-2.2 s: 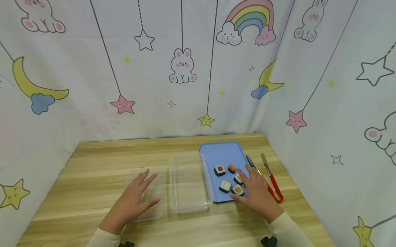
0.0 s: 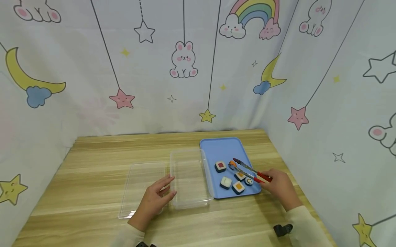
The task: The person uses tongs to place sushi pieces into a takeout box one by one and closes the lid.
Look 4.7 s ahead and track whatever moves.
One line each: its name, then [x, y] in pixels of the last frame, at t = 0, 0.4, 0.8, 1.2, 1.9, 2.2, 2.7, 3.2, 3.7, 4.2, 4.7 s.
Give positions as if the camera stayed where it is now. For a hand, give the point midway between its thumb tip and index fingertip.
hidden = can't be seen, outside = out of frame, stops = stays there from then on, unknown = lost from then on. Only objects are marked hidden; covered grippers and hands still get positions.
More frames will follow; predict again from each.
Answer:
metal tongs with red handles: [253, 174] [252, 173] [252, 173] [248, 165] [217, 158] [202, 161] [196, 163] [200, 162] [227, 159] [243, 173] [242, 174]
small sushi with orange roe topping: [233, 165] [232, 164] [232, 163] [229, 155] [195, 153] [181, 159] [178, 163] stops
right hand: [255, 178] [254, 178] [254, 176] [252, 171] [220, 163] [206, 165] [200, 166] [202, 166] [229, 162] [244, 175] [244, 177]

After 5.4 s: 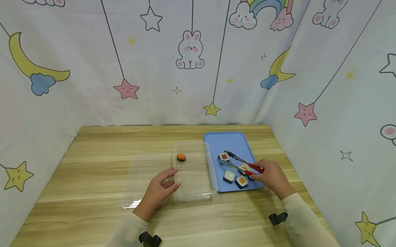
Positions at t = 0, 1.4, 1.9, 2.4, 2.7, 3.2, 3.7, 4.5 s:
metal tongs with red handles: [246, 167] [221, 155] [213, 156] [211, 156] [218, 155] [252, 156] [268, 174] [267, 178]
square sushi with red center: [224, 158] [197, 150] [192, 154] stops
right hand: [247, 170] [222, 158] [215, 160] [214, 160] [219, 159] [252, 159] [269, 176] [268, 181]

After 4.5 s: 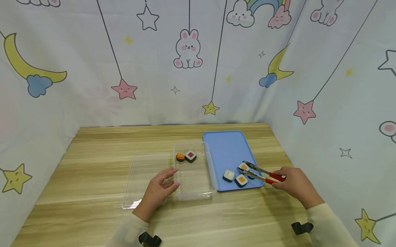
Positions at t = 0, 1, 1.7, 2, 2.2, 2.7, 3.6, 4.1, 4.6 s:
metal tongs with red handles: [266, 176] [260, 163] [228, 156] [215, 160] [209, 163] [204, 165] [214, 161] [243, 164] [253, 180]
square sushi with orange center: [244, 168] [236, 154] [203, 149] [190, 157] [185, 162] [182, 166] stops
right hand: [267, 179] [261, 166] [231, 159] [217, 163] [211, 166] [206, 168] [215, 164] [244, 167] [254, 182]

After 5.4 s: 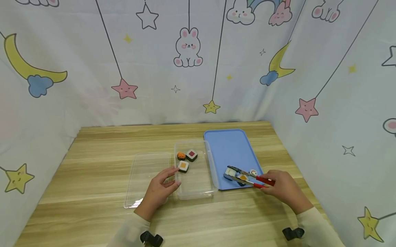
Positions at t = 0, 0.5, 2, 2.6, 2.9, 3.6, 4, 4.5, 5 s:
metal tongs with red handles: [254, 180] [254, 177] [221, 164] [214, 164] [215, 165] [219, 166] [221, 168] [210, 163] [216, 164]
square sushi with pale center: [230, 173] [230, 169] [197, 163] [192, 163] [194, 165] [194, 167] [196, 168] [194, 167] [200, 168]
right hand: [255, 183] [256, 179] [222, 167] [216, 166] [216, 167] [221, 168] [225, 169] [215, 164] [220, 165]

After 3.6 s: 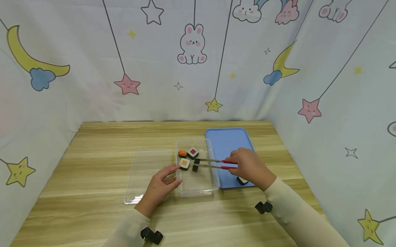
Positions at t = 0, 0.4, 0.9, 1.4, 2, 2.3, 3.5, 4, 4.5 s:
metal tongs with red handles: [221, 165] [223, 166] [212, 161] [217, 163] [216, 162] [214, 161] [273, 177] [278, 188] [277, 184]
square sushi with pale center: [196, 165] [198, 166] [196, 165] [202, 166] [205, 165] [200, 165] stops
right hand: [223, 167] [227, 168] [216, 163] [222, 163] [221, 159] [220, 160] [274, 180] [279, 192] [278, 187]

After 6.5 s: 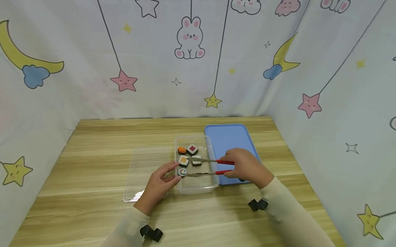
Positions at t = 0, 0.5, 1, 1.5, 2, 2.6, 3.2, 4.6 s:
metal tongs with red handles: [215, 167] [257, 168] [267, 183] [267, 186] [261, 173] [228, 165] [215, 166] [271, 155]
square sushi with orange center: [242, 180] [242, 180] [242, 180] [244, 174] [236, 162] [202, 160] [193, 170] [195, 171]
right hand: [218, 168] [258, 171] [268, 186] [268, 187] [262, 175] [230, 167] [218, 167] [268, 159]

